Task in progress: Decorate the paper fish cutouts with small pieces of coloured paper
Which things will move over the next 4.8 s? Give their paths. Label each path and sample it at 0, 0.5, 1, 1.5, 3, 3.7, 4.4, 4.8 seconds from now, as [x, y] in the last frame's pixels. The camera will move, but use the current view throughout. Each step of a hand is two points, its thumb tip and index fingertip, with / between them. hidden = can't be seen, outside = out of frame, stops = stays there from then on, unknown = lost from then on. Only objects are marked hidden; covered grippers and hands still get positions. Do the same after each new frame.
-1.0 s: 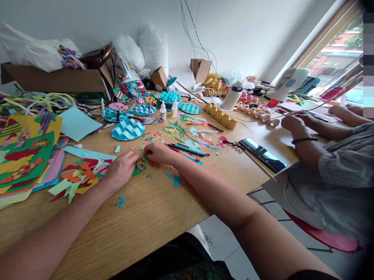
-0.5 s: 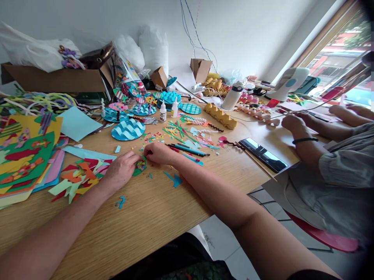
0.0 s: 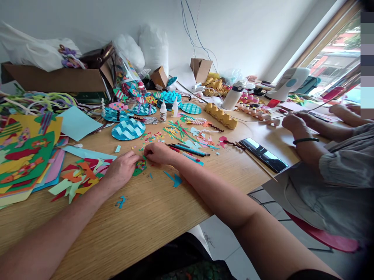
green decorated paper fish: [140, 166] [140, 166] [141, 166] [140, 164] [140, 164] [140, 165] [138, 158] [138, 156]
left hand: [134, 162]/[144, 161] [135, 162]/[144, 161] [135, 161]/[143, 161] [129, 155]/[134, 154] [131, 165]/[130, 166] [134, 169]/[132, 168] [133, 161]/[133, 162] [134, 160]/[133, 161]
right hand: [149, 156]/[145, 157] [149, 156]/[145, 157] [149, 156]/[145, 157] [149, 153]/[143, 151] [151, 157]/[147, 158] [152, 161]/[149, 160] [147, 156]/[147, 154] [147, 154]/[144, 150]

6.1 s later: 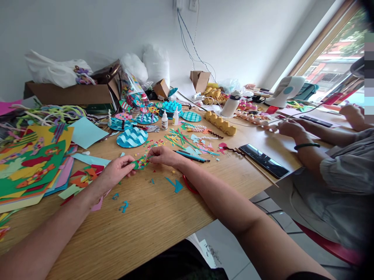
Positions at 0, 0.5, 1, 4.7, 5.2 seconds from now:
red paper fish cutout: [35, 161] [35, 161] [35, 161] [35, 161] [5, 151]
left hand: [138, 165]/[137, 166] [137, 163]/[137, 164] [137, 163]/[136, 165] [41, 160]/[40, 158] [15, 157]/[14, 158]

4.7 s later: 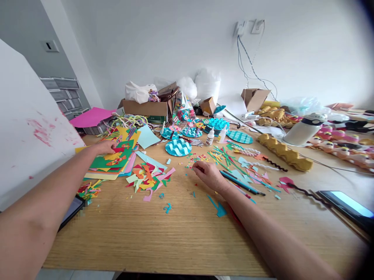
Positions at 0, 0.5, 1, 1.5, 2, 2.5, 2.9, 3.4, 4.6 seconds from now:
red paper fish cutout: [115, 145] [108, 140] [126, 142] [116, 146] [126, 146] [181, 176] [178, 192] [179, 200] [185, 195]
left hand: [119, 150]/[119, 148] [111, 145]/[110, 145] [124, 146]/[126, 141] [114, 151]/[117, 143] [125, 148]/[125, 147] [177, 173]/[179, 170] [175, 184]/[177, 184] [175, 199]/[178, 198] [182, 198]/[180, 197]
right hand: [194, 168]/[193, 172] [194, 169]/[193, 172] [197, 167]/[196, 170] [197, 167]/[196, 170] [199, 165]/[197, 166] [207, 158]/[204, 158] [204, 160]/[202, 161] [210, 157]/[209, 159] [208, 159]/[206, 161]

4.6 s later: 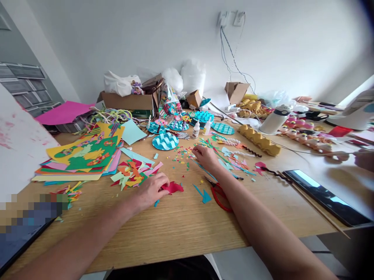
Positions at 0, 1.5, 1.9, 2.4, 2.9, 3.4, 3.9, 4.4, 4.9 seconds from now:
red paper fish cutout: [172, 187] [172, 183] [172, 182] [174, 181] [174, 180] [174, 180] [173, 177] [174, 178] [176, 177]
small white glue bottle: [196, 130] [196, 130] [196, 130] [196, 130] [196, 130] [196, 130] [196, 130] [196, 128] [204, 139]
left hand: [169, 191]/[168, 190] [169, 190]/[172, 185] [170, 190]/[173, 185] [170, 190]/[175, 182] [170, 189]/[174, 182] [167, 184]/[173, 179] [167, 184]/[172, 180] [165, 184]/[170, 186] [167, 184]/[171, 187]
right hand: [194, 151]/[192, 153] [184, 157]/[181, 159] [185, 158]/[183, 161] [188, 156]/[186, 158] [189, 153]/[188, 156] [213, 138]/[210, 140] [203, 140]/[205, 137] [192, 131]/[195, 130] [203, 145]/[205, 144]

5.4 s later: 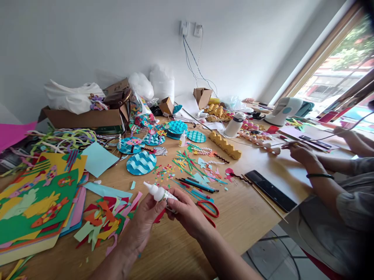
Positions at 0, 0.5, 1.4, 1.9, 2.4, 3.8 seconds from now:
red paper fish cutout: [159, 215] [157, 216] [154, 217] stops
small white glue bottle: [162, 194] [170, 198] [162, 202] [159, 201] stops
left hand: [166, 199]/[167, 189] [167, 205]/[169, 195] [138, 234]/[151, 224] [138, 233]/[151, 223] stops
right hand: [168, 199]/[167, 198] [173, 206]/[178, 189] [155, 209]/[162, 203] [151, 209]/[159, 204] stops

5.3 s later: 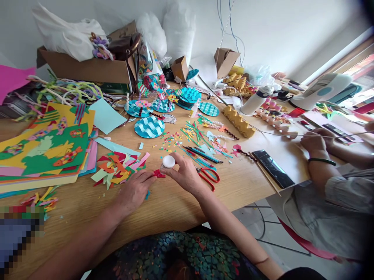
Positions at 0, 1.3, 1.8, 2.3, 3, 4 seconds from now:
right hand: [161, 169]/[165, 166] [166, 164]/[170, 163] [164, 167]/[168, 166] [165, 166]/[170, 164] [166, 167]/[170, 166] [168, 167]/[172, 163]

